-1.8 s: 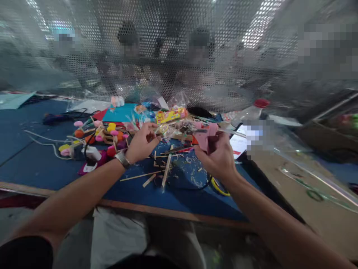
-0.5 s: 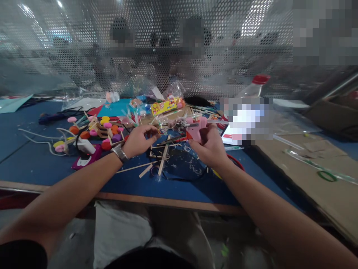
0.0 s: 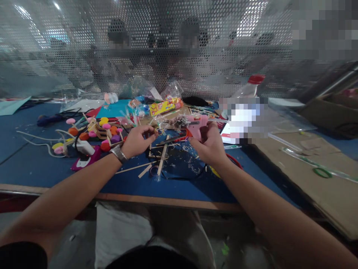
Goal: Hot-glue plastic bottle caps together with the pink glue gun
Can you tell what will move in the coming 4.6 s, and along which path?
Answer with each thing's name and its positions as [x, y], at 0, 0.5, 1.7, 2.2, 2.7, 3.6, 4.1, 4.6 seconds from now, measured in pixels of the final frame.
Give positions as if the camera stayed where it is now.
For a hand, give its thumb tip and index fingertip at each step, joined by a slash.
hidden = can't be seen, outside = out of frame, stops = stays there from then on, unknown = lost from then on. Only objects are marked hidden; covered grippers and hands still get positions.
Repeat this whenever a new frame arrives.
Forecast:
pink glue gun: [197, 129] [197, 130] [203, 135] [198, 135] [196, 139] [198, 138] [197, 137] [194, 137]
small wooden stick frame: [156, 132] [153, 131] [152, 143] [158, 143] [165, 144] [168, 144] [166, 143] [157, 134]
left hand: [158, 134]/[155, 138] [154, 133]/[152, 132] [151, 144]/[150, 142] [153, 133]/[154, 133] [158, 136]/[157, 137] [165, 146]/[163, 144] [166, 147]/[161, 146] [155, 141]/[150, 140]
right hand: [188, 137]/[198, 128] [187, 138]/[197, 128] [185, 134]/[193, 142] [181, 132]/[184, 141] [179, 140]/[178, 143] [175, 145]/[176, 142] [178, 138]/[181, 139] [184, 135]/[186, 135]

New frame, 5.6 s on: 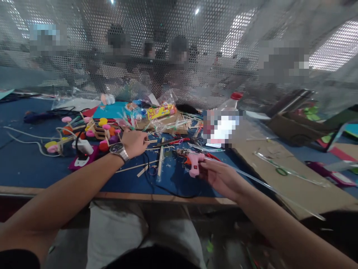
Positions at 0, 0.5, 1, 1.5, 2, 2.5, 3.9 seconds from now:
pink glue gun: [194, 161] [192, 169] stops
blue bottle caps: hidden hidden [141, 108] [144, 110] [147, 118] [148, 121] [160, 152]
left hand: [149, 142]/[145, 142] [153, 143]/[148, 144] [152, 148]/[148, 147] [153, 147]/[148, 148] [152, 132]/[142, 120] [143, 130]/[143, 124] [148, 133]/[151, 133]
right hand: [199, 162]/[197, 161] [194, 141]/[188, 142] [144, 114]/[143, 112] [147, 116]/[143, 113] [143, 119]/[140, 114] [149, 126]/[144, 125] [160, 153]/[159, 145]

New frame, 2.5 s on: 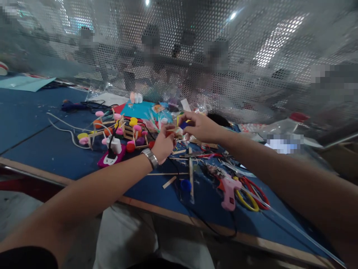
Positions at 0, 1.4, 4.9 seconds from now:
blue bottle caps: [183, 125] [188, 160] [178, 139]
left hand: [174, 134]/[175, 128] [180, 138]/[183, 138] [178, 139]/[181, 136]
right hand: [183, 131]/[177, 129] [189, 163]/[187, 153] [183, 118]/[180, 116]

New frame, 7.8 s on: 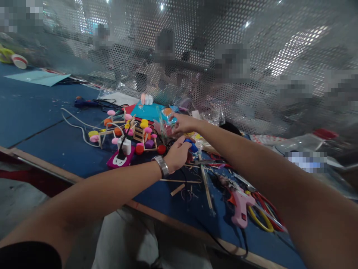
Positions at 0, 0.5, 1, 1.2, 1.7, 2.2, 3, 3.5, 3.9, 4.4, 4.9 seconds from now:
pink glue gun: [240, 204] [240, 204] [240, 204] [240, 204] [242, 198] [234, 171] [213, 152] [209, 156] stops
blue bottle caps: [191, 146] [191, 145] [191, 144] [193, 145] [193, 142] [191, 136] [190, 135] [186, 131] [184, 130] [183, 129] [198, 150]
orange bottle cap: hidden hidden hidden hidden hidden hidden hidden [194, 141] [204, 133] [219, 122] [244, 99]
left hand: [189, 145]/[194, 143] [190, 144]/[194, 143] [191, 145]/[195, 142] [191, 144]/[195, 142] [192, 141]/[197, 139] [191, 136]/[197, 133] [189, 136]/[196, 131] [186, 131]/[190, 127] [186, 129]/[188, 124] [184, 129]/[186, 124] [198, 149]/[204, 147]
right hand: [172, 136]/[169, 122] [179, 111]/[181, 112] [187, 114]/[190, 110] [214, 144]/[214, 141] [225, 187]/[240, 193] [220, 160]/[233, 163] [203, 151]/[205, 145] [200, 145]/[198, 138] [182, 144]/[179, 138] [211, 123]/[208, 123] [230, 106]/[231, 93]

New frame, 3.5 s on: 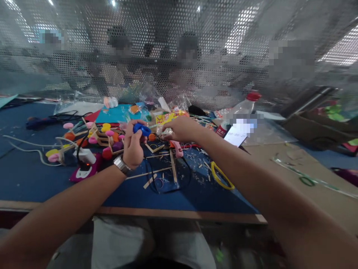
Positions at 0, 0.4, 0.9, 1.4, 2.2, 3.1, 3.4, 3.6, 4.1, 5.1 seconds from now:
blue bottle caps: [142, 130] [139, 129] [138, 128] [159, 144] [161, 152] [158, 147] [161, 149] [162, 151] [163, 154] [167, 164]
orange bottle cap: [152, 137] [156, 128] [163, 115] [170, 91] hidden hidden hidden hidden hidden hidden
yellow printed plastic packet: [169, 117] [169, 117] [169, 117] [169, 117] [160, 111] [166, 113] stops
clear plastic bag: [130, 127] [130, 127] [130, 127] [130, 127] [130, 127] [130, 127] [130, 127] [130, 127] [130, 127] [131, 118]
left hand: [142, 130]/[144, 125] [139, 128]/[141, 123] [138, 128]/[140, 123] [158, 143]/[163, 140] [161, 153]/[169, 152] [159, 145]/[164, 145] [162, 150]/[167, 149] [162, 151]/[168, 151] [162, 156]/[170, 155] [167, 169]/[174, 168]
right hand: [165, 138]/[164, 132] [151, 141]/[148, 136] [163, 116]/[165, 116] [171, 97]/[172, 85] [161, 111]/[164, 109] [193, 139]/[187, 132] [194, 145]/[185, 138] [196, 138]/[189, 134] [159, 132]/[158, 128] [130, 114]/[133, 115]

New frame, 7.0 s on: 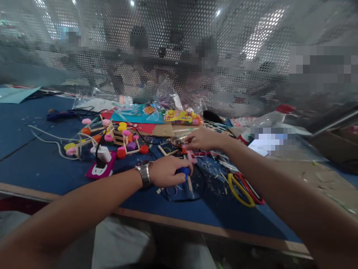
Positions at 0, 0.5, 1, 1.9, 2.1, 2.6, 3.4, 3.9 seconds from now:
blue bottle caps: [183, 173] [183, 171] [182, 168] [178, 155] [177, 156] [178, 160] [176, 158] [175, 151]
left hand: [184, 178]/[190, 177] [183, 177]/[189, 176] [183, 172]/[189, 171] [179, 158]/[185, 154] [179, 159]/[184, 155] [182, 163]/[187, 155] [177, 163]/[183, 156] [177, 157]/[181, 149]
right hand: [184, 145]/[188, 147] [184, 138]/[183, 137] [197, 124]/[195, 124] [203, 161]/[197, 158] [201, 163]/[198, 159] [220, 140]/[211, 144] [195, 178]/[190, 182] [260, 135]/[256, 133]

